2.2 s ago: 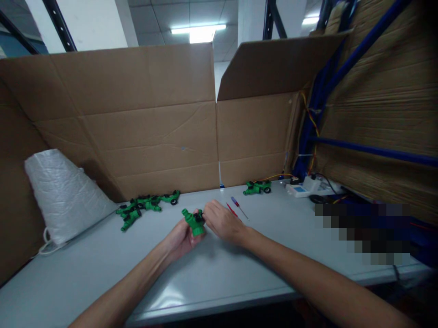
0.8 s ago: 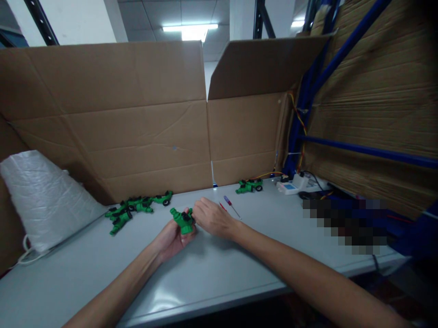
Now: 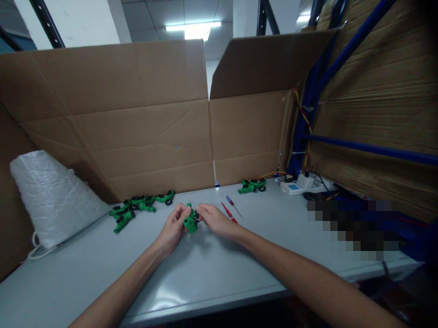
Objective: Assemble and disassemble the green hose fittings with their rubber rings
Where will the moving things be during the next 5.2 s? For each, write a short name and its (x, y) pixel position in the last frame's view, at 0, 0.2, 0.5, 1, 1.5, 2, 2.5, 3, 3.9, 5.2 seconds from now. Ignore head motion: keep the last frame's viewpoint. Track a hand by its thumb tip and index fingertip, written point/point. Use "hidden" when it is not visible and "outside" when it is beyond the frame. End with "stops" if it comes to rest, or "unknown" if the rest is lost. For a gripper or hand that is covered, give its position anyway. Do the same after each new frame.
green hose fitting: (191, 220) (193, 220) (198, 213) (195, 216) (194, 220) stops
left hand: (191, 208)/(189, 216) (192, 208)/(195, 215) (184, 203)/(194, 205) (198, 218)/(197, 213) (196, 222)/(196, 219) (192, 220)/(194, 218) (185, 215)/(188, 211) (194, 230)/(194, 211) (183, 210)/(178, 194) (185, 209)/(183, 192)
right hand: (196, 208)/(200, 219) (199, 208)/(204, 217) (206, 203)/(207, 212) (210, 197)/(211, 203) (212, 204)/(214, 209) (211, 204)/(213, 208) (213, 204)/(211, 204) (212, 216)/(214, 211) (220, 216)/(218, 213) (222, 193)/(218, 194)

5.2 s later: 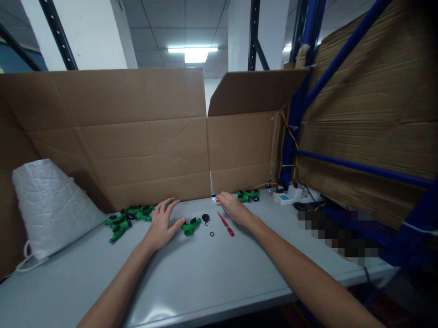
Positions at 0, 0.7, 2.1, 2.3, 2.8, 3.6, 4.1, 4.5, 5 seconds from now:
green hose fitting: (190, 226) (190, 226) (188, 227) (187, 227) (186, 222) (181, 215) (182, 215) (184, 216) (186, 218)
left hand: (182, 218)/(181, 201) (190, 232)/(189, 212) (192, 234)/(189, 228) (192, 234)/(189, 229) (192, 224)/(189, 223) (182, 212)/(185, 221) (182, 212)/(186, 220) (185, 213)/(189, 220) (186, 214)/(190, 222)
right hand: (218, 203)/(215, 204) (219, 199)/(214, 196) (220, 200)/(211, 196) (221, 200)/(212, 196) (218, 201)/(212, 203) (208, 205)/(206, 204) (209, 205)/(206, 206) (207, 209)/(208, 212) (207, 210)/(208, 214)

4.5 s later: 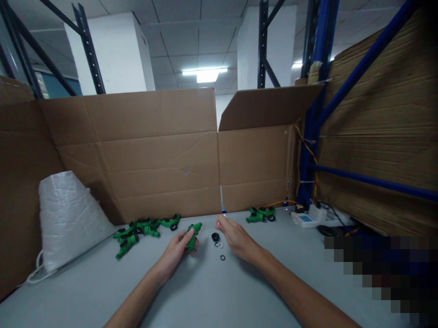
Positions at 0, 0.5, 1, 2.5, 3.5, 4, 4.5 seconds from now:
right hand: (218, 227)/(219, 231) (218, 228)/(219, 233) (218, 228)/(220, 234) (219, 229)/(215, 229) (207, 242)/(205, 247) (205, 240)/(205, 240) (205, 239)/(201, 241)

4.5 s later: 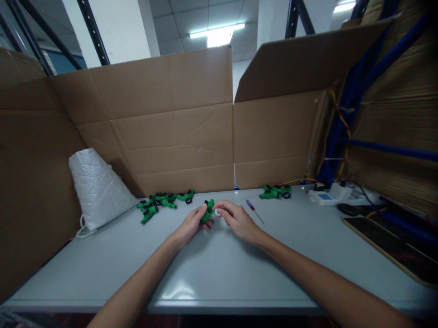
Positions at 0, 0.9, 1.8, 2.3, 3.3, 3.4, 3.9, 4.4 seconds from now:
left hand: (207, 204)/(213, 213) (211, 208)/(213, 215) (212, 209)/(214, 214) (214, 209)/(215, 213) (215, 211)/(214, 215) (215, 211)/(215, 216) (214, 211)/(213, 217) (211, 209)/(213, 216)
right hand: (218, 210)/(214, 212) (218, 210)/(218, 214) (218, 213)/(217, 216) (219, 211)/(216, 215) (219, 215)/(219, 221) (218, 214)/(220, 220) (217, 216)/(219, 211) (216, 212)/(211, 210)

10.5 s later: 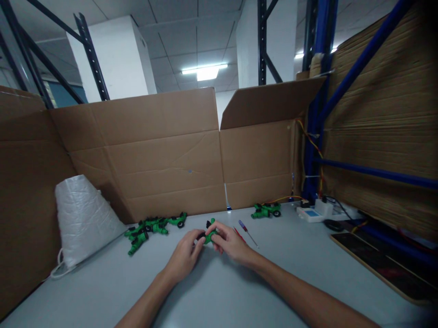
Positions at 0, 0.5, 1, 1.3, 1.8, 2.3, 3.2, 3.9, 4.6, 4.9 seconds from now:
green hose fitting: (209, 234) (209, 235) (209, 236) (208, 237) (204, 239) (209, 242) (205, 243) (202, 237) (201, 245) (207, 245)
left hand: (205, 240)/(209, 236) (206, 240)/(210, 238) (211, 245)/(211, 239) (212, 247)/(210, 241) (206, 246)/(201, 242) (210, 250)/(202, 251) (204, 250)/(202, 242) (196, 239)/(198, 230) (208, 255)/(199, 243) (211, 258)/(208, 237)
right hand: (210, 236)/(208, 236) (211, 234)/(207, 235) (211, 235)/(204, 234) (210, 236)/(206, 235) (216, 240)/(215, 233) (215, 248)/(218, 245) (231, 227)/(230, 229) (227, 242)/(228, 241) (229, 237)/(215, 234) (226, 236)/(221, 237)

